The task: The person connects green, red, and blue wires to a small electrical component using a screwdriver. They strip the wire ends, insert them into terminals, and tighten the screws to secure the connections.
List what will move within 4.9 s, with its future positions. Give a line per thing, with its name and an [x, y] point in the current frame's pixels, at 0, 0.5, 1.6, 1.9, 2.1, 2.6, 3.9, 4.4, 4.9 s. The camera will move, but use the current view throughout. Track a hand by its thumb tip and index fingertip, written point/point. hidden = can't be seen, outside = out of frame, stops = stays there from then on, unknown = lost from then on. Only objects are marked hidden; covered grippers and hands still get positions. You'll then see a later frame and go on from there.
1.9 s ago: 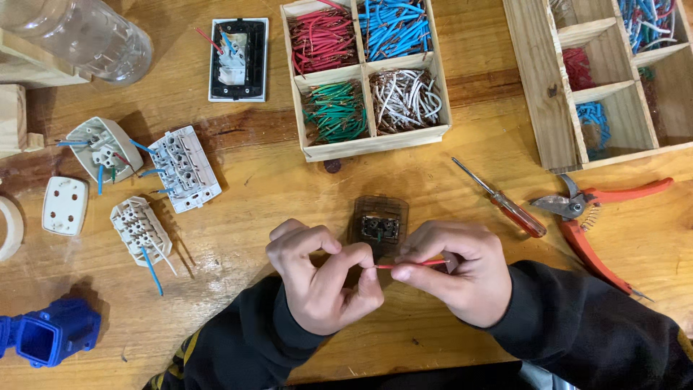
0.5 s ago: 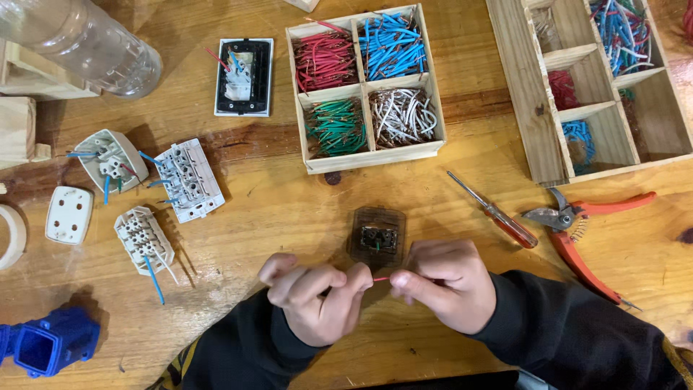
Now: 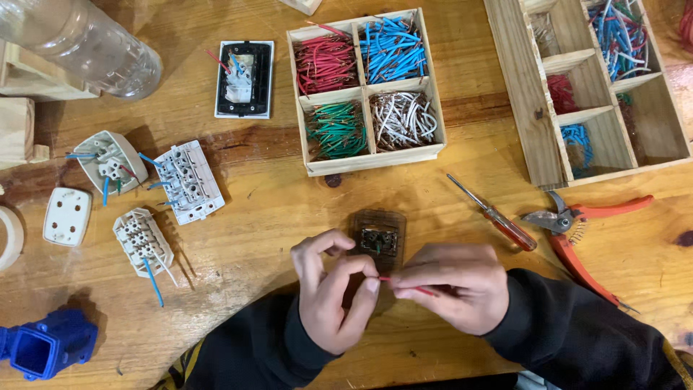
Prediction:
short red wire: [409, 285] [413, 222] [402, 233] [400, 232] [399, 233] [397, 233] [391, 228] [387, 230] [386, 236]
left hand: [370, 276]/[372, 273] [376, 253]/[373, 221] [377, 255]/[371, 231] [374, 254]/[372, 231] [374, 255]/[375, 233] [378, 256]/[376, 231] [375, 247]/[373, 223] stops
right hand: [400, 296]/[393, 283] [392, 226]/[399, 226] [383, 232]/[387, 231] [384, 232]/[385, 227] [384, 232]/[385, 229] [382, 235]/[389, 236] stops

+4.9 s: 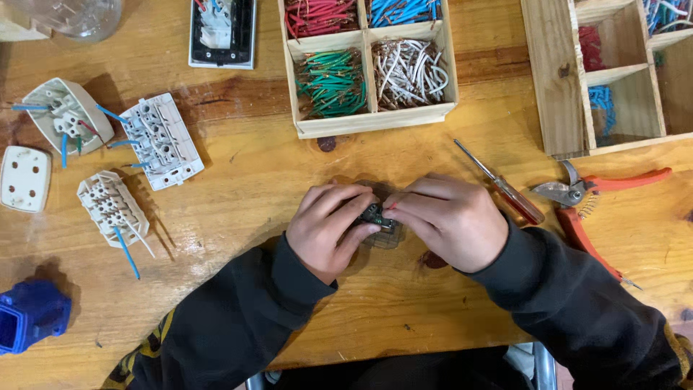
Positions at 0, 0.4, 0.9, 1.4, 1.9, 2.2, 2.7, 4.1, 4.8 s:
dark translucent electrical socket: [377, 218] [376, 212] [367, 198] [374, 194] [374, 197] [362, 196] [367, 199] [371, 197] [376, 205]
short red wire: [391, 207] [387, 210] [371, 189] [371, 191] [371, 198] [371, 203] [374, 204] [370, 190] [379, 204]
orange-handled screwdriver: [501, 184] [501, 184] [508, 190] [475, 237] [479, 245] [473, 231] [462, 232] [456, 235] [452, 229]
left hand: [376, 221]/[373, 194] [374, 219]/[379, 188] [355, 218]/[343, 162] [371, 217]/[361, 171] [374, 221]/[367, 176] [376, 222]/[343, 186] [376, 224]/[358, 179] [373, 220]/[358, 161] [386, 221]/[377, 175]
right hand: [386, 205]/[392, 210] [405, 212]/[419, 195] [499, 199]/[520, 187] [468, 244]/[465, 229] [462, 246]/[465, 233] [469, 239]/[474, 222] [465, 243]/[463, 224] [462, 254]/[455, 243] [461, 245]/[456, 236]

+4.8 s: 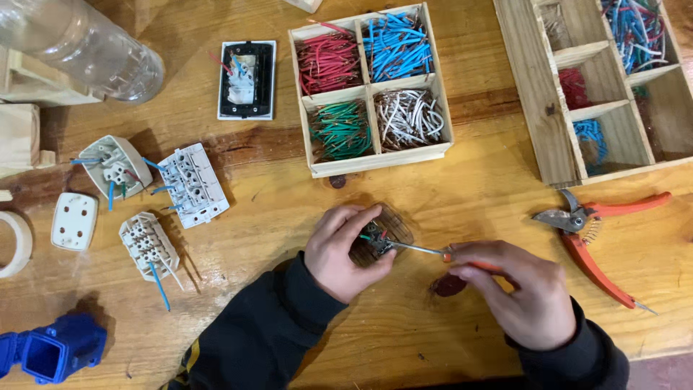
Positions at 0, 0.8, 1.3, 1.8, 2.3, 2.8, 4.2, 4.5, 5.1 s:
orange-handled screwdriver: [448, 256] [451, 256] [450, 259] [449, 245] [452, 242] [454, 242] [447, 236] [447, 235] [445, 243]
left hand: [390, 250]/[379, 207] [392, 251]/[376, 206] [389, 248]/[374, 206] [388, 246]/[369, 206] [387, 245]/[367, 207] stops
right hand: [459, 271]/[453, 262] [487, 245]/[472, 263] [479, 256]/[472, 263] [469, 254]/[483, 240] [492, 250]/[488, 240] [493, 242]/[486, 239] [483, 225]/[480, 248] [484, 238]/[482, 229] [456, 256]/[461, 239]

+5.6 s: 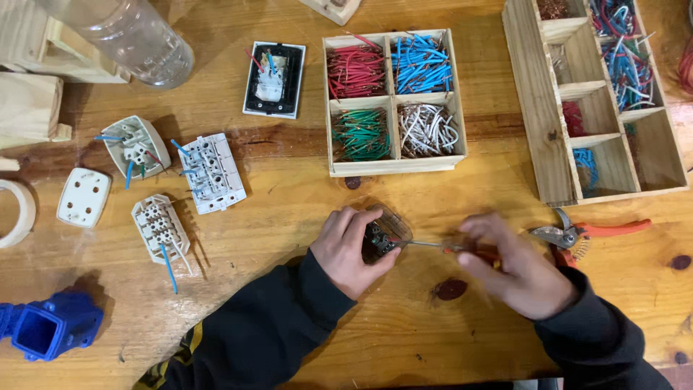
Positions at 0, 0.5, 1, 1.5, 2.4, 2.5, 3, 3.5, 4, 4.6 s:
orange-handled screwdriver: [453, 248] [451, 249] [453, 257] [443, 257] [429, 257] [431, 259] [430, 259] [444, 259] [427, 261] [426, 268]
right hand: [465, 259]/[459, 234] [450, 238]/[445, 239] [472, 271]/[447, 253] [468, 277]/[438, 258] [457, 272]/[426, 252] [434, 278]/[422, 255] [460, 273]/[424, 256] [440, 258]/[423, 254] [447, 273]/[431, 259] [437, 280]/[425, 269]

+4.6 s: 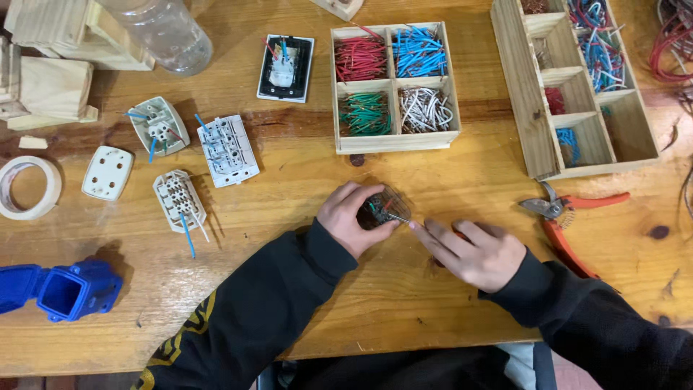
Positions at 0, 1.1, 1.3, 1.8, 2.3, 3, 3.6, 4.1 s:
dark translucent electrical socket: [381, 208] [375, 208] [385, 209] [426, 205] [416, 211] [391, 214] stops
short red wire: [381, 210] [377, 206] hidden hidden hidden [408, 195] stops
orange-handled screwdriver: [422, 229] [427, 229] [442, 232] [500, 174] stops
short blue wire: hidden hidden hidden hidden hidden [367, 139] [344, 178] [342, 178]
left hand: [396, 225]/[384, 188] [390, 223]/[382, 187] [401, 226]/[393, 185] [432, 226]/[427, 161] [418, 235]/[413, 180] [368, 195]/[344, 145] [328, 182]/[329, 171] [332, 185]/[321, 173]
right hand: [433, 240]/[422, 231] [421, 236]/[408, 223] [424, 242]/[421, 229] [492, 179]/[506, 179] [433, 45]/[445, 54] [376, 145]/[364, 138] [352, 188]/[345, 171] [353, 185]/[356, 172]

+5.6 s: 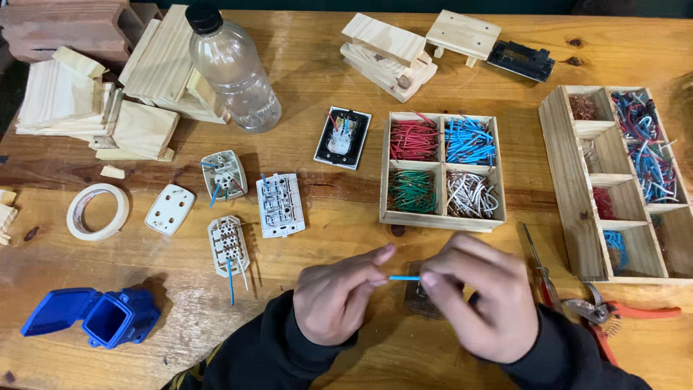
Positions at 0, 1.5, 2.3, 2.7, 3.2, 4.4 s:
dark translucent electrical socket: [424, 294] [436, 280] [441, 281] stops
short blue wire: [405, 278] [516, 310] [490, 289] [492, 290] [475, 295] [492, 315]
left hand: [374, 272]/[380, 274] [434, 307]/[421, 255] [406, 267]/[415, 248] [418, 304]/[429, 264] [441, 302]/[433, 267] [445, 306]/[433, 269]
right hand: [425, 273]/[425, 283] [517, 321]/[515, 284] [474, 294]/[488, 292] [481, 294]/[486, 288] [469, 298]/[472, 295] [483, 314]/[492, 312]

